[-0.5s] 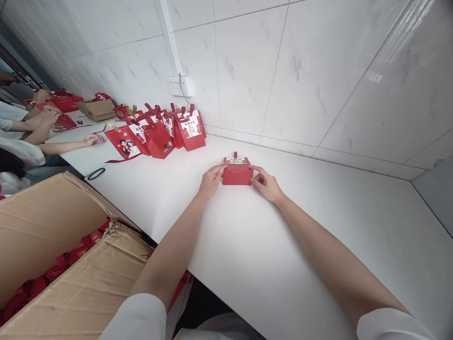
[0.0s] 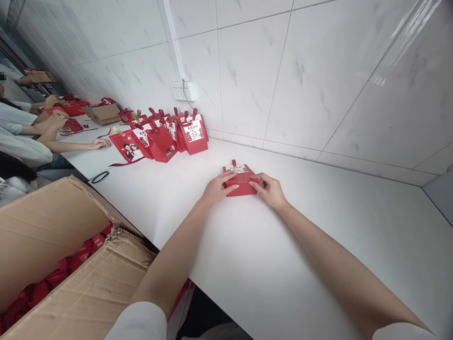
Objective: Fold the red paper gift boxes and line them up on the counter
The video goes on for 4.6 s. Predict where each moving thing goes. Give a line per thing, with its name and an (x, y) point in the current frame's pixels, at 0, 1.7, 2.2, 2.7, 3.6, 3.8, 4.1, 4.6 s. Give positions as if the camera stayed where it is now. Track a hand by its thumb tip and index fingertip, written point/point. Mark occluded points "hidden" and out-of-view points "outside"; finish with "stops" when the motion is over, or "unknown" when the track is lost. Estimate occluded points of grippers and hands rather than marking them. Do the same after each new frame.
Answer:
red gift box with window: (240, 181) (235, 170) (237, 173) (238, 174) (240, 171) stops
left hand: (238, 186)/(238, 173) (230, 174)/(236, 167) (235, 183)/(236, 176) (234, 188)/(230, 191) (236, 181)/(233, 179) (227, 172)/(230, 173) (224, 172)/(228, 178) (226, 171)/(231, 177)
right hand: (252, 182)/(251, 180) (242, 187)/(251, 167) (242, 190)/(242, 174) (245, 188)/(247, 192) (257, 176)/(253, 177) (253, 178)/(246, 182) (255, 175)/(246, 178) (258, 174)/(248, 180)

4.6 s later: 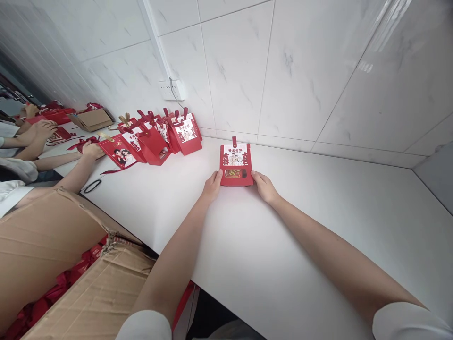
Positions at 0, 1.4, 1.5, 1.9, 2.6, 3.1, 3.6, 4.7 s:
red gift box with window: (236, 165) (235, 167) (235, 167) (235, 167) (234, 173) (234, 175) (236, 175) (235, 170)
left hand: (221, 170)/(227, 176) (222, 170)/(227, 178) (221, 170)/(227, 178) (222, 170)/(226, 177) (227, 174)/(218, 154) (228, 173)/(223, 154) (233, 169)/(229, 151) (217, 169)/(223, 164)
right hand: (254, 170)/(244, 177) (253, 171)/(243, 176) (253, 171)/(243, 177) (253, 171)/(245, 179) (247, 173)/(252, 154) (245, 170)/(243, 153) (242, 170)/(243, 149) (248, 171)/(246, 161)

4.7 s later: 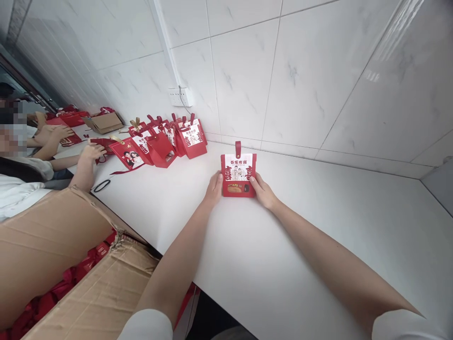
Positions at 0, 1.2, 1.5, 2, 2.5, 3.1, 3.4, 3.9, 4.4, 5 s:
red gift box with window: (239, 175) (241, 165) (239, 175) (238, 175) (239, 175) (234, 176) (234, 176) (236, 177) (238, 174) (243, 169)
left hand: (221, 173)/(227, 168) (227, 179)/(226, 187) (226, 175)/(230, 183) (231, 184)/(226, 187) (222, 174)/(223, 182) (214, 186)/(217, 167) (215, 185)/(219, 163) (227, 183)/(230, 174) (224, 185)/(226, 182) (226, 181)/(230, 170)
right hand: (251, 176)/(250, 166) (259, 172)/(256, 181) (253, 177)/(248, 175) (253, 182)/(253, 183) (256, 179)/(255, 171) (256, 184)/(253, 168) (254, 182)/(250, 167) (247, 187)/(247, 172) (254, 182)/(249, 180) (260, 172)/(259, 162)

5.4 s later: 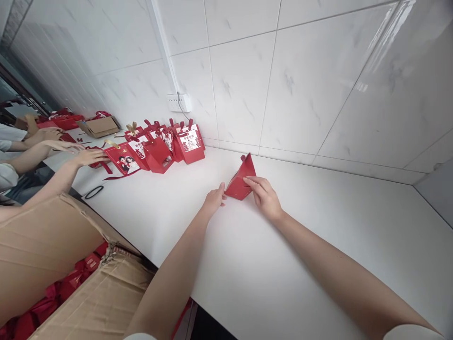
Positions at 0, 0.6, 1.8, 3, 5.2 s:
red gift box with window: (241, 179) (231, 188) (231, 188) (237, 195) outside
left hand: (224, 181)/(228, 195) (222, 189)/(217, 170) unknown
right hand: (255, 187)/(245, 178) (255, 187)/(259, 171) (265, 180)/(265, 171) (233, 223)/(232, 192) (226, 226)/(228, 223)

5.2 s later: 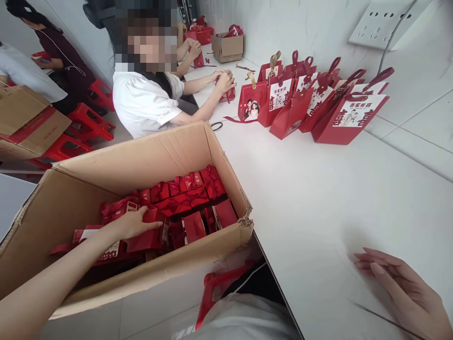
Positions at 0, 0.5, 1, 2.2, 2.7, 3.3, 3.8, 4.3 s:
red gift box with white picture panel: (350, 118) (350, 118) (350, 118) (394, 160) outside outside outside outside
right hand: (373, 263)/(365, 254) (364, 264)/(356, 255) (365, 258)/(349, 252) (384, 257)/(365, 249) outside outside outside outside

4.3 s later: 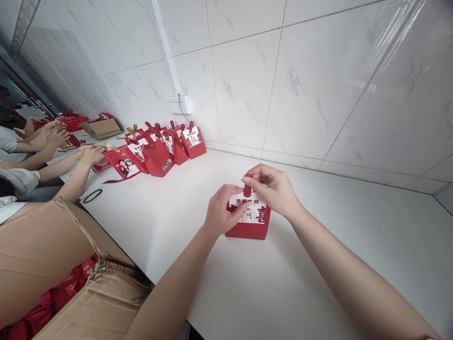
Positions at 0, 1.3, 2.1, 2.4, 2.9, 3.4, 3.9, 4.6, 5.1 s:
red gift box with white picture panel: (248, 216) (232, 210) (231, 208) (235, 210) (236, 211) (234, 208) stops
left hand: (248, 204)/(244, 192) (226, 183)/(222, 191) (225, 186)/(223, 188) (231, 191)/(228, 190) (231, 194)/(228, 191) (229, 191)/(228, 183) (232, 191)/(232, 186) (231, 192)/(232, 191) (232, 192)/(228, 185)
right hand: (244, 179)/(248, 182) (232, 190)/(235, 186) (233, 189)/(234, 187) (234, 185)/(236, 189) (234, 183)/(236, 189) (242, 189)/(241, 182) (242, 189)/(238, 186) (240, 191)/(238, 191) (238, 190)/(236, 186)

